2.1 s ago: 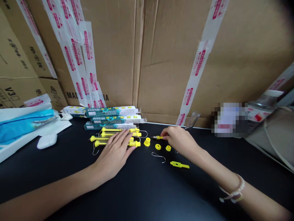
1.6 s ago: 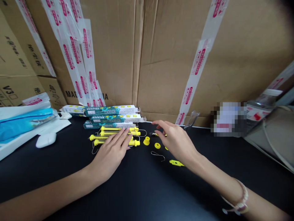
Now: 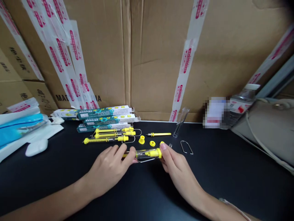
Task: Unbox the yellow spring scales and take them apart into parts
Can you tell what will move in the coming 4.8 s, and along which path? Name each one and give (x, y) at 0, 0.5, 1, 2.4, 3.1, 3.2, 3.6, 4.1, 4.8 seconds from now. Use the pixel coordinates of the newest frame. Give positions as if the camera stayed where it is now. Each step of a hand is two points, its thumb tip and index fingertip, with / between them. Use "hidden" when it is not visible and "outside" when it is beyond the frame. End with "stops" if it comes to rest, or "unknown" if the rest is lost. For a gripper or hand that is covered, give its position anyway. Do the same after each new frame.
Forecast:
small yellow adjusting nut: (161, 153) (166, 159) (164, 159) (160, 154) (161, 156) (160, 154) (162, 152) (161, 150) (159, 149)
left hand: (135, 158)/(134, 150) (136, 163)/(137, 155) (135, 160)/(134, 156) (133, 158)/(126, 165) (133, 157)/(126, 163) (136, 159)/(129, 160) (133, 153)/(129, 154) (135, 155)/(132, 156) (133, 152)/(131, 154)
right hand: (161, 145)/(163, 162) (165, 158)/(165, 160) (165, 160)/(171, 170) (160, 158)/(164, 162) (158, 157)/(157, 155) (159, 153)/(158, 156) (161, 153)/(162, 155) (162, 149)/(160, 149) (157, 152)/(158, 148)

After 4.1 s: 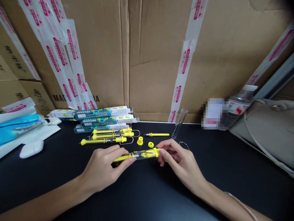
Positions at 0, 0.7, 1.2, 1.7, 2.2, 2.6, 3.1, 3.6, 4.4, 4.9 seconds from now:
yellow spring scale: (127, 157) (126, 155) (126, 155) (126, 155) (125, 153) (125, 154) (125, 154) (129, 160) (128, 159) (133, 158)
small yellow adjusting nut: (159, 152) (157, 150) (158, 151) (159, 151) (162, 145) (162, 146) (161, 148) stops
left hand: (132, 157)/(129, 158) (130, 154)/(128, 156) (130, 154)/(128, 157) (130, 154)/(129, 156) (130, 152)/(128, 156) (130, 152)/(128, 156) (131, 153)/(129, 156) (135, 163)/(132, 159) (130, 158)/(127, 158) (135, 160)/(135, 152)
right hand: (160, 150)/(158, 151) (155, 154)/(156, 149) (155, 156)/(155, 149) (156, 155)/(156, 149) (162, 147)/(164, 143) (165, 148)/(159, 144) (163, 151)/(158, 146) (154, 162)/(152, 157) (155, 165)/(153, 158) (151, 156)/(151, 161)

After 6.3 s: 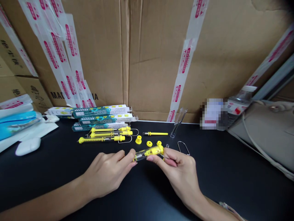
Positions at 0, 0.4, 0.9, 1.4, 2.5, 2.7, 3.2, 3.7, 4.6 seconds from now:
yellow spring scale: (136, 158) (137, 156) (138, 154) (132, 152) (131, 155) (131, 153) (130, 155) (130, 156) (127, 160)
left hand: (133, 163)/(135, 153) (134, 161)/(137, 152) (136, 158)/(137, 150) (133, 154)/(132, 150) (127, 150)/(130, 146) (133, 154)/(131, 147) (132, 155)/(132, 149) (126, 151)/(132, 151) (125, 157)/(126, 159)
right hand: (149, 153)/(178, 167) (149, 152)/(177, 162) (149, 149)/(172, 156) (159, 145)/(159, 152) (153, 161)/(160, 169) (153, 159)/(161, 166) (149, 163)/(172, 175) (148, 164)/(174, 173) (154, 167)/(164, 182)

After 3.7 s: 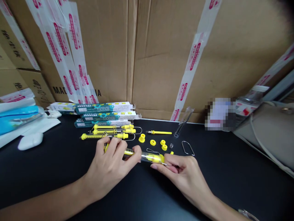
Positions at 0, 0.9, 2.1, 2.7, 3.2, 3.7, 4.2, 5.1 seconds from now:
yellow spring scale: (134, 154) (132, 158) (133, 160) (133, 155) (131, 156) (130, 158) (131, 162) (127, 166)
left hand: (130, 149)/(136, 149) (129, 155)/(130, 158) (134, 158)/(130, 161) (140, 162)/(130, 150) (137, 157)/(131, 158) (139, 161)/(131, 162) (140, 164)/(130, 164) (144, 169)/(143, 163)
right hand: (153, 163)/(181, 174) (159, 166)/(170, 183) (156, 162)/(179, 177) (164, 159)/(160, 157) (160, 163)/(157, 157) (159, 163)/(156, 168) (155, 165)/(161, 172) (166, 168)/(164, 173)

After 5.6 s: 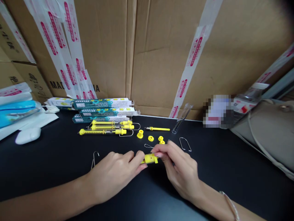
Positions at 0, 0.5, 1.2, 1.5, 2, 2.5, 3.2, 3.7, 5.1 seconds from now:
yellow spring scale: (126, 163) (124, 164) (119, 150) (119, 150) (115, 162) (114, 167) (119, 169) (117, 171) (113, 162)
left hand: (144, 164)/(138, 164) (141, 166)/(136, 165) (137, 155)/(139, 144) (128, 153)/(138, 149) (140, 162)/(141, 150) (130, 165)/(139, 155) (133, 168)/(144, 157) (130, 168)/(142, 158) (148, 151)/(137, 165)
right hand: (161, 151)/(153, 154) (156, 150)/(149, 156) (161, 156)/(149, 142) (152, 158)/(149, 157) (149, 158)/(149, 166) (142, 162)/(157, 173) (146, 162)/(170, 170) (144, 165)/(167, 176) (152, 158)/(145, 163)

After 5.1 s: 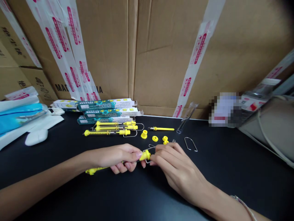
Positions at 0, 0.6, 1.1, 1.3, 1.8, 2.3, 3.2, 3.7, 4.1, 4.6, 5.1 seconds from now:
yellow spring scale: (119, 163) (123, 162) (121, 168) (118, 164) (118, 171) (120, 173) (122, 166) (122, 168) (125, 171) (129, 172) (129, 174)
left hand: (153, 152)/(143, 166) (146, 156)/(141, 166) (144, 172)/(142, 172) (141, 167)/(140, 167) (137, 169)/(143, 158) (146, 170)/(146, 160) (140, 152)/(134, 167) (146, 161)/(146, 163) (148, 167)/(146, 172) (150, 173)/(147, 176) (153, 175)/(144, 182)
right hand: (158, 159)/(151, 164) (159, 162)/(153, 155) (157, 164)/(148, 156) (156, 168)/(159, 172) (154, 163)/(157, 179) (157, 160)/(166, 179) (152, 164)/(151, 155) (156, 162)/(155, 174) (155, 164)/(160, 178) (158, 167)/(165, 186) (165, 166)/(174, 185)

